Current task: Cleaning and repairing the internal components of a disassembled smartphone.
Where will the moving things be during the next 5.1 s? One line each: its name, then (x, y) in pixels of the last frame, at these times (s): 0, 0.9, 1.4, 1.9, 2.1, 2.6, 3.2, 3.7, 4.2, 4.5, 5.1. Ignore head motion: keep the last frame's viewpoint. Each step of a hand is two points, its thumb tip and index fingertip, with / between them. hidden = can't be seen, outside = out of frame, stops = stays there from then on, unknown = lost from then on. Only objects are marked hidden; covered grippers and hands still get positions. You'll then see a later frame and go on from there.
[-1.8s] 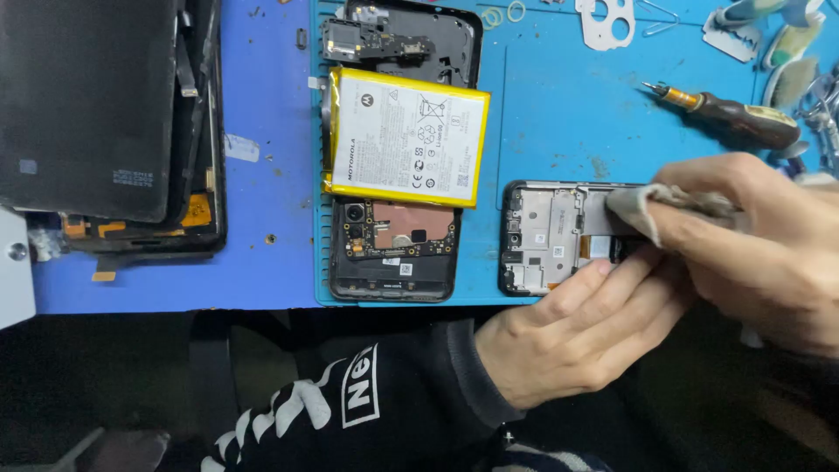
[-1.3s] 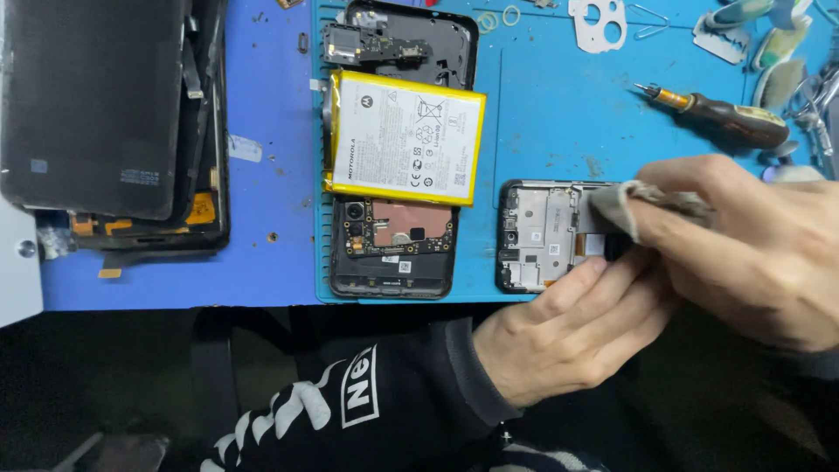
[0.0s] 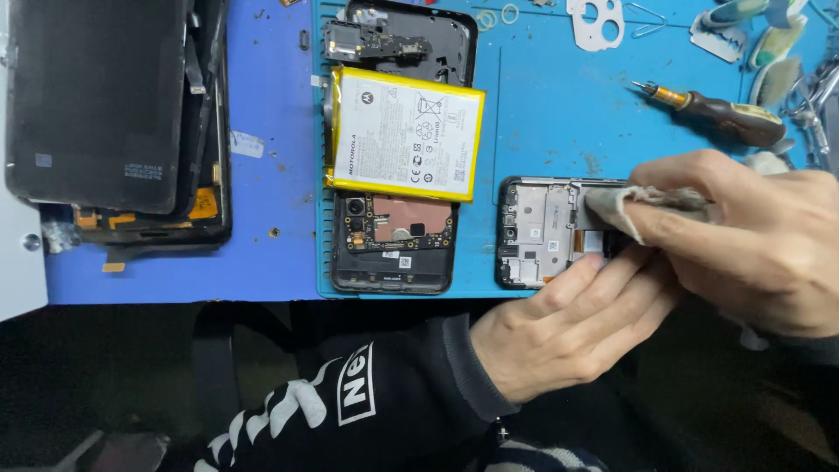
dirty gray cleaning cloth: (625, 199) (665, 197) (653, 199) (646, 202) (626, 203) (622, 197) (635, 204) (640, 205) (633, 199) (639, 210) (616, 207)
left hand: (634, 322)/(671, 276) (634, 324)/(683, 269) (633, 323)/(672, 273) (630, 321)/(671, 272) (631, 321)/(671, 276) (633, 323)/(672, 279) (629, 320)/(663, 277) (630, 320)/(664, 280) (634, 321)/(668, 278) (638, 321)/(675, 275) (634, 317)/(653, 283)
right hand: (667, 240)/(630, 203) (695, 207)/(669, 202) (680, 218)/(639, 199) (682, 220)/(643, 207) (689, 246)/(635, 211) (672, 238)/(626, 203) (682, 236)/(633, 211) (690, 241)/(647, 213) (686, 243)/(640, 205) (694, 246)/(652, 216) (666, 259)/(622, 210)

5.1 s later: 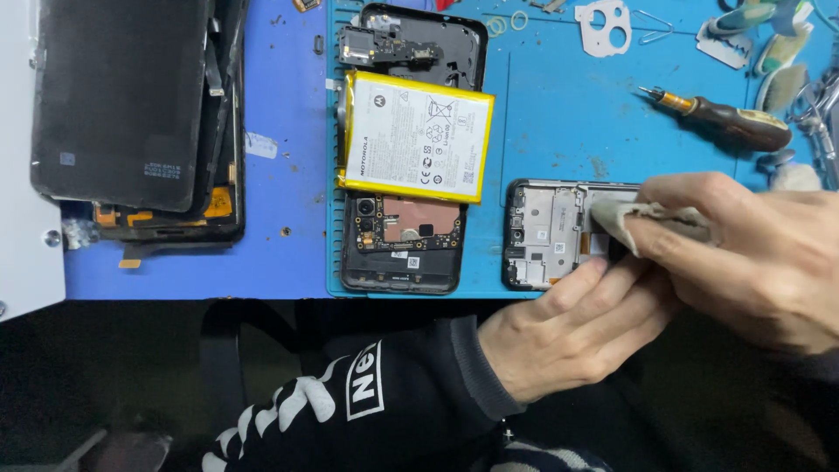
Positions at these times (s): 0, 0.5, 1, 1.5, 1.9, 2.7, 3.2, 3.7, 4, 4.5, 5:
dirty gray cleaning cloth: (625, 212) (632, 209) (651, 202) (655, 205) (634, 208) (630, 206) (631, 208) (644, 213) (626, 209) (642, 211) (640, 211)
left hand: (642, 321)/(662, 288) (642, 323)/(670, 287) (641, 325)/(678, 284) (639, 323)/(681, 278) (642, 326)/(683, 280) (642, 326)/(677, 284) (641, 322)/(676, 283) (637, 325)/(680, 282) (638, 323)/(668, 286) stops
right hand: (675, 264)/(631, 215) (683, 254)/(638, 213) (701, 239)/(654, 205) (694, 221)/(659, 213) (688, 248)/(641, 216) (685, 250)/(636, 211) (682, 246)/(637, 214) (683, 242)/(634, 218) (683, 258)/(634, 216) (695, 247)/(652, 221) (690, 253)/(650, 219)

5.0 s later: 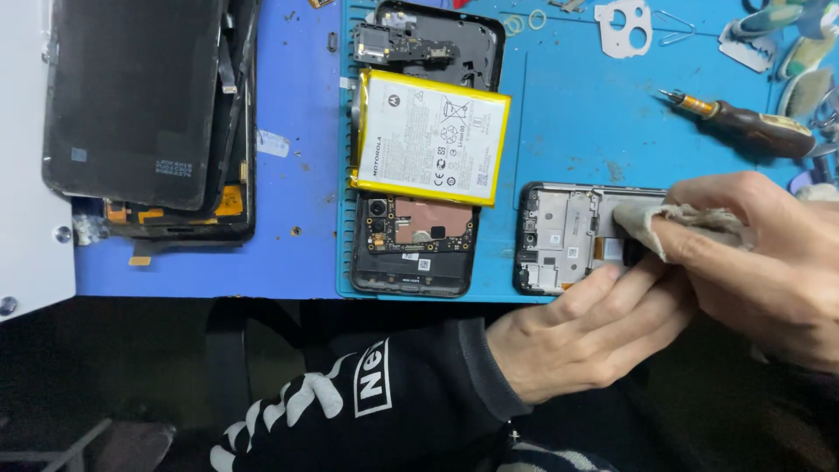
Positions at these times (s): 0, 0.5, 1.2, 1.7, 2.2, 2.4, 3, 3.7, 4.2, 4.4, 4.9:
dirty gray cleaning cloth: (650, 215) (652, 215) (636, 208) (640, 210) (632, 211) (649, 208) (638, 215) (635, 210) (634, 216) (650, 218) (654, 219)
right hand: (700, 259)/(661, 224) (707, 258)/(659, 220) (695, 265)/(635, 209) (697, 266)/(635, 213) (691, 267)/(636, 216) (714, 253)/(649, 208) (697, 278)/(647, 222) (714, 266)/(671, 223) (695, 274)/(642, 221) (705, 264)/(666, 223) (705, 264)/(663, 228)

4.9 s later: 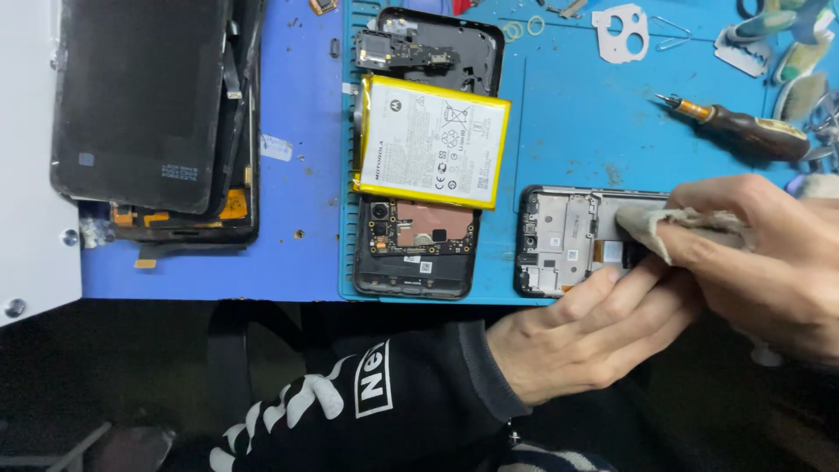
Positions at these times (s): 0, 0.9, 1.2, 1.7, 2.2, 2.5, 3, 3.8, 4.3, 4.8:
dirty gray cleaning cloth: (653, 220) (632, 214) (641, 215) (642, 213) (636, 211) (645, 214) (640, 209) (639, 212) (669, 215) (652, 213)
right hand: (703, 264)/(662, 228) (693, 268)/(644, 218) (716, 271)/(661, 221) (700, 263)/(646, 219) (692, 264)/(638, 216) (697, 262)/(663, 219) (692, 242)/(646, 217) (693, 245)/(650, 225) (698, 232)/(672, 222) (682, 234)/(650, 218)

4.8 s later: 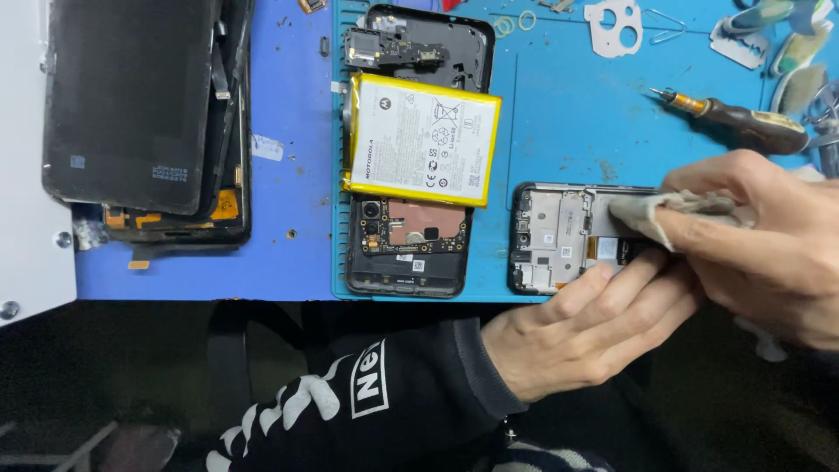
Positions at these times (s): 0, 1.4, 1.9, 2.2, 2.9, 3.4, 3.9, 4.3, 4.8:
dirty gray cleaning cloth: (650, 208) (655, 208) (634, 206) (646, 201) (679, 209) (658, 209) (641, 205) (661, 212) (650, 206)
right hand: (681, 229)/(649, 214) (685, 227)/(657, 212) (673, 224)/(633, 211) (690, 226)/(641, 204) (697, 234)/(677, 214) (699, 233)/(660, 214) (689, 232)/(648, 209) (699, 235)/(662, 217) (702, 228)/(656, 211)

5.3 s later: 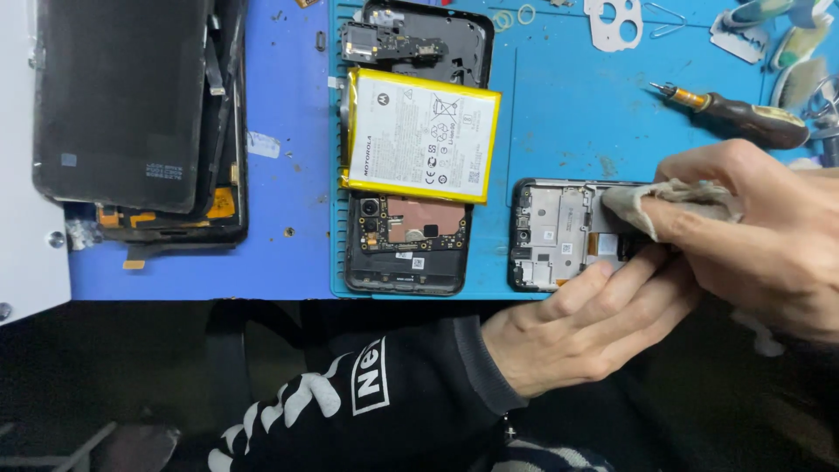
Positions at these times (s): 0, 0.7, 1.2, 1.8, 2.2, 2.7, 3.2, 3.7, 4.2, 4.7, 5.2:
dirty gray cleaning cloth: (642, 199) (667, 213) (656, 207) (673, 207) (646, 201) (668, 201) (676, 209) (664, 207) (654, 202) (637, 192) (647, 195)
left hand: (640, 324)/(689, 279) (647, 322)/(682, 280) (646, 324)/(685, 279) (646, 323)/(694, 280) (646, 324)/(688, 283) (648, 321)/(693, 278) (651, 323)/(697, 279) (648, 325)/(688, 280) (673, 328)/(726, 290) (668, 315)/(718, 292) (664, 317)/(714, 282)
right hand: (698, 235)/(646, 208) (690, 237)/(664, 219) (694, 230)/(661, 214) (698, 223)/(672, 211) (695, 218)/(643, 205) (702, 216)/(658, 202) (697, 229)/(674, 212) (691, 221)/(661, 211) (704, 244)/(647, 200) (688, 241)/(627, 194) (702, 247)/(652, 194)

